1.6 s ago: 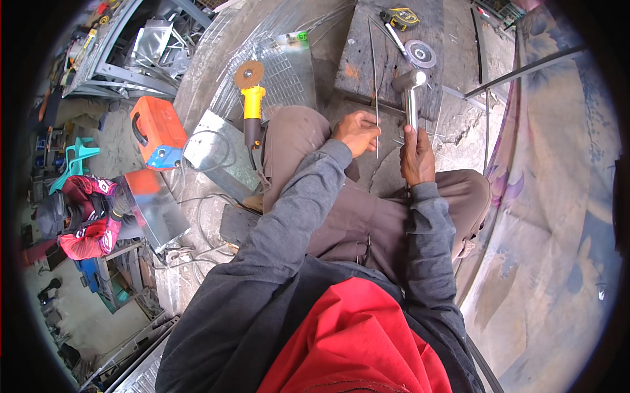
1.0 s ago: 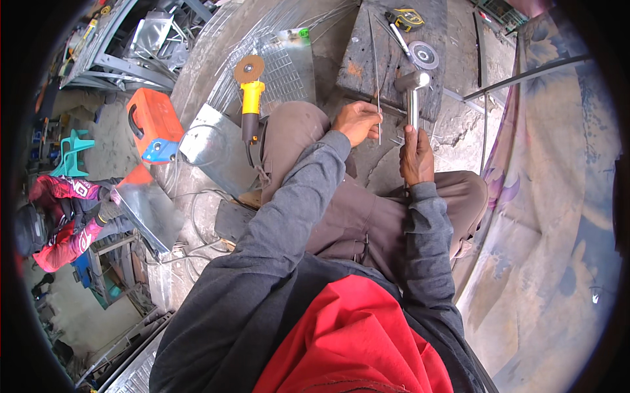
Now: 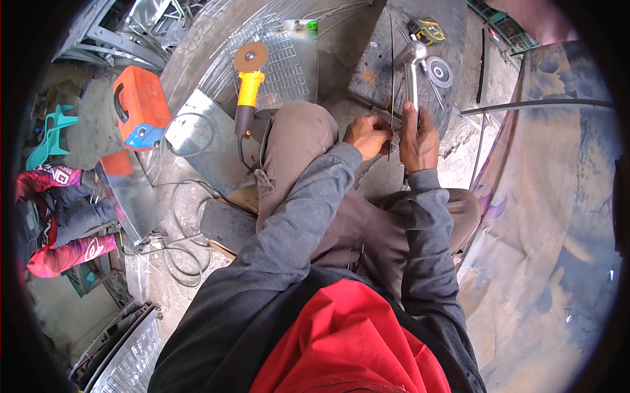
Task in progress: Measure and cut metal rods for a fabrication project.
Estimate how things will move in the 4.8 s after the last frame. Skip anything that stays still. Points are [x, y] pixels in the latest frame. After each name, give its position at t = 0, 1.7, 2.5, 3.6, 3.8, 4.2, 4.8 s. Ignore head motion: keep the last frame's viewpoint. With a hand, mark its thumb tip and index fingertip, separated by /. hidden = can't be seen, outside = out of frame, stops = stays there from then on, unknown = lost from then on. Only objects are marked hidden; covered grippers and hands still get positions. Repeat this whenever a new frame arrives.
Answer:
steel T-shaped hammer: [411, 79] [416, 70] [406, 57] [424, 127] stops
thin metal rod: [393, 86] [402, 84] [395, 86] [440, 54] [441, 54] [439, 52] [398, 100]
left hand: [392, 130]/[391, 131] [396, 139]/[394, 137] [393, 139]/[391, 136] [437, 55]/[443, 62] [438, 54]/[445, 61] [436, 52]/[442, 60] [400, 136]/[393, 133]
right hand: [408, 106]/[407, 120] [409, 91]/[412, 103] [407, 83]/[411, 94] [418, 153]/[411, 166] stops

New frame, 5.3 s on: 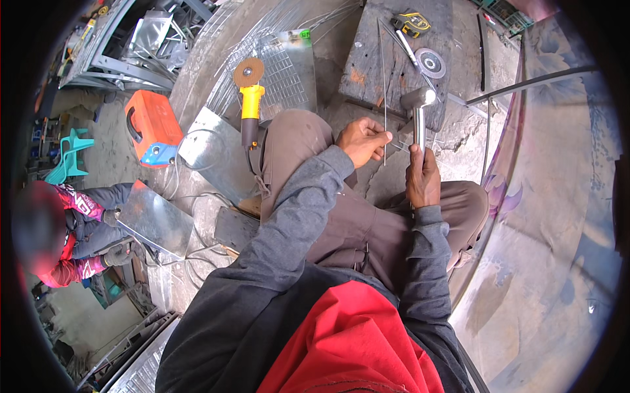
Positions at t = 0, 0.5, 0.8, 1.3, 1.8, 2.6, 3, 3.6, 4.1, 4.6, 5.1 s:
steel T-shaped hammer: [418, 120] [419, 120] [419, 120] [417, 91] [397, 72] [397, 50] [396, 34] [393, 53] [405, 78] [421, 98] [423, 109]
thin metal rod: [384, 90] [384, 89] [379, 83] [380, 75] [382, 77] [386, 76] [387, 80] [386, 88] [384, 85] [386, 83] [399, 46]
left hand: [392, 136]/[381, 133] [391, 135]/[382, 135] [385, 129]/[378, 130] [390, 120]/[383, 122] [391, 122]/[385, 123] [394, 128]/[388, 129] [396, 131]/[388, 132] [394, 135]/[387, 137] [393, 133]/[387, 135] [394, 128]/[390, 131] [397, 49]/[405, 57]
right hand: [416, 148]/[414, 161] [415, 148]/[412, 161] [416, 147]/[412, 161] [415, 122]/[411, 139] [395, 98]/[400, 113] [392, 65]/[402, 79] [389, 47]/[402, 62] [392, 72]/[401, 87] [405, 101]/[408, 120] [415, 124]/[414, 138] [420, 133]/[412, 151]

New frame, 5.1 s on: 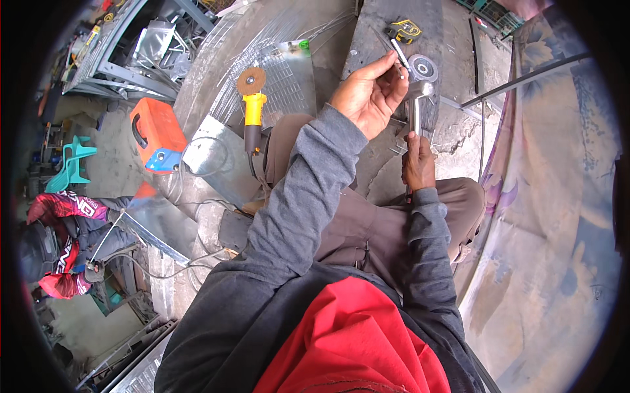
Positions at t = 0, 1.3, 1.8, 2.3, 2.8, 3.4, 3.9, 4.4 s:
steel T-shaped hammer: [415, 111] [412, 110] [414, 117] [430, 125] [431, 123] [450, 53] [440, 46] [440, 46]
thin metal rod: [388, 51] [370, 87] [375, 63] [385, 72] [387, 66] [387, 63] [386, 71] [384, 73]
left hand: [386, 54]/[393, 60] [378, 128]/[372, 129] [386, 82]/[376, 84] [377, 85]/[369, 85] [387, 80]/[386, 67] [396, 82]/[388, 65] [390, 81]/[391, 63] [387, 80]/[386, 63]
right hand: [413, 133]/[407, 151] [408, 135]/[400, 147] [404, 137]/[406, 139] [410, 144]/[409, 150] [414, 148]/[415, 154] [445, 67]/[444, 82] [459, 64]/[458, 68] [417, 182]/[420, 186]

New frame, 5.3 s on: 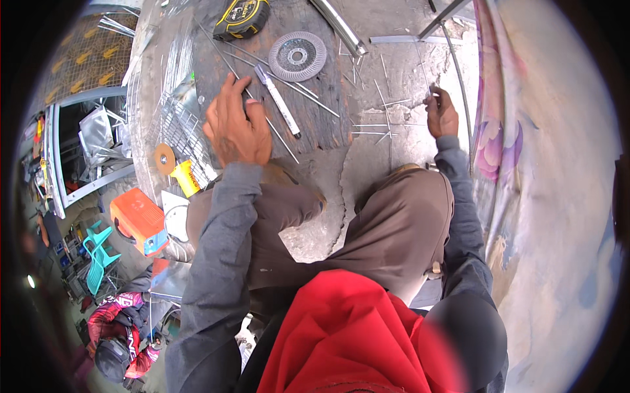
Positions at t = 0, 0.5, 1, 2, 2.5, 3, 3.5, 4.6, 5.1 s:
thin metal rod: [248, 93] [238, 91] [237, 85] [225, 96] [227, 93] [219, 115] [226, 103] [201, 102] [228, 134]
thin metal rod: [426, 79] [446, 83] [371, 145] [350, 51] [321, 75] [258, 91] [241, 112] [227, 100] [236, 134]
left hand: [257, 100]/[245, 81] [246, 96]/[238, 82] [251, 93]/[236, 93] [232, 109]/[223, 102] [229, 101]/[222, 95] [224, 128]/[228, 112] [244, 126]/[247, 102] [249, 134]/[239, 113] [171, 142]/[171, 119]
right hand: [430, 100]/[430, 92] [446, 113]/[425, 92] [367, 194]/[352, 181] [349, 181]/[340, 168] [344, 182]/[339, 168] [327, 189]/[323, 181] [313, 191]/[310, 183] [307, 175]/[309, 166] [349, 169]/[350, 155]

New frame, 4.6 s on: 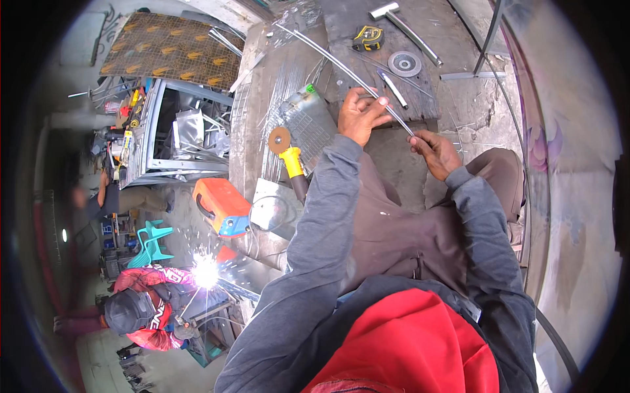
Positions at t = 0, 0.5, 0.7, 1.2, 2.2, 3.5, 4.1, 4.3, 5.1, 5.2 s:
thin metal rod: [349, 75] [359, 105] [363, 104] [369, 101] [381, 100] [343, 119] [342, 118] [342, 117] [351, 109] [352, 109]
thin metal rod: [362, 82] [364, 107] [367, 106] [373, 103] [385, 102] [347, 118] [346, 118] [345, 118] [354, 109] [355, 109]
white marker pen: [394, 90] [394, 90] [394, 90] [394, 90] [394, 90] [394, 90] [381, 60] [379, 70] hidden hidden
left hand: [379, 99]/[371, 90] [321, 95]/[319, 86] [327, 94]/[327, 86] [335, 94]/[338, 87] [350, 95]/[355, 91] [321, 117]/[329, 119] [331, 115]/[342, 117] [334, 115]/[344, 117] [345, 106]/[354, 107] [345, 106]/[354, 108]
right hand: [412, 142]/[411, 142] [439, 145]/[438, 138] [438, 143]/[436, 135] [442, 136]/[438, 127] [454, 127]/[452, 122] [423, 103]/[422, 98] [390, 64]/[393, 59] [387, 70]/[391, 63] [409, 61]/[414, 58] [408, 61]/[413, 57]

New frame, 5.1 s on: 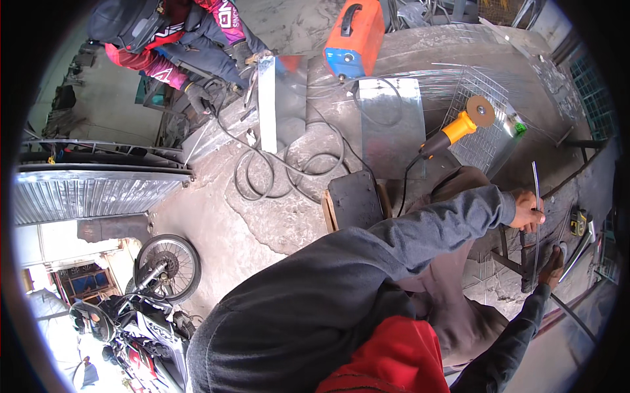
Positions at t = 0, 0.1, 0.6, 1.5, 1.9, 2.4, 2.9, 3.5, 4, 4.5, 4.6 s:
thin metal rod: [538, 222] [539, 223] [538, 223] [535, 221] [533, 218] [532, 219] [532, 219] [531, 217] [530, 224] [529, 217] [528, 212]
thin metal rod: [538, 226] [539, 227] [538, 227] [535, 224] [533, 221] [532, 222] [532, 222] [531, 220] [530, 228] [529, 220] [527, 215]
white marker pen: hidden hidden hidden [531, 283] [532, 281] [532, 283] [534, 284] [532, 283] [532, 306] [525, 314] [525, 315]
left hand: [543, 220]/[538, 222] [542, 219]/[538, 222] [543, 219]/[537, 222] [541, 222]/[536, 220] [535, 204]/[532, 206] [534, 203]/[531, 205] [534, 206]/[532, 208] [533, 203]/[530, 206] [530, 192]/[527, 194] [526, 166]/[523, 167] [524, 161]/[521, 163]
right hand: [557, 249]/[556, 248] [557, 247]/[557, 246] [552, 253]/[556, 252] [530, 268]/[532, 262] [531, 266]/[534, 258] [533, 268]/[534, 263] [535, 268]/[532, 263] [533, 268]/[534, 263] [541, 298]/[545, 291] [531, 304]/[538, 303] [533, 307]/[539, 303]

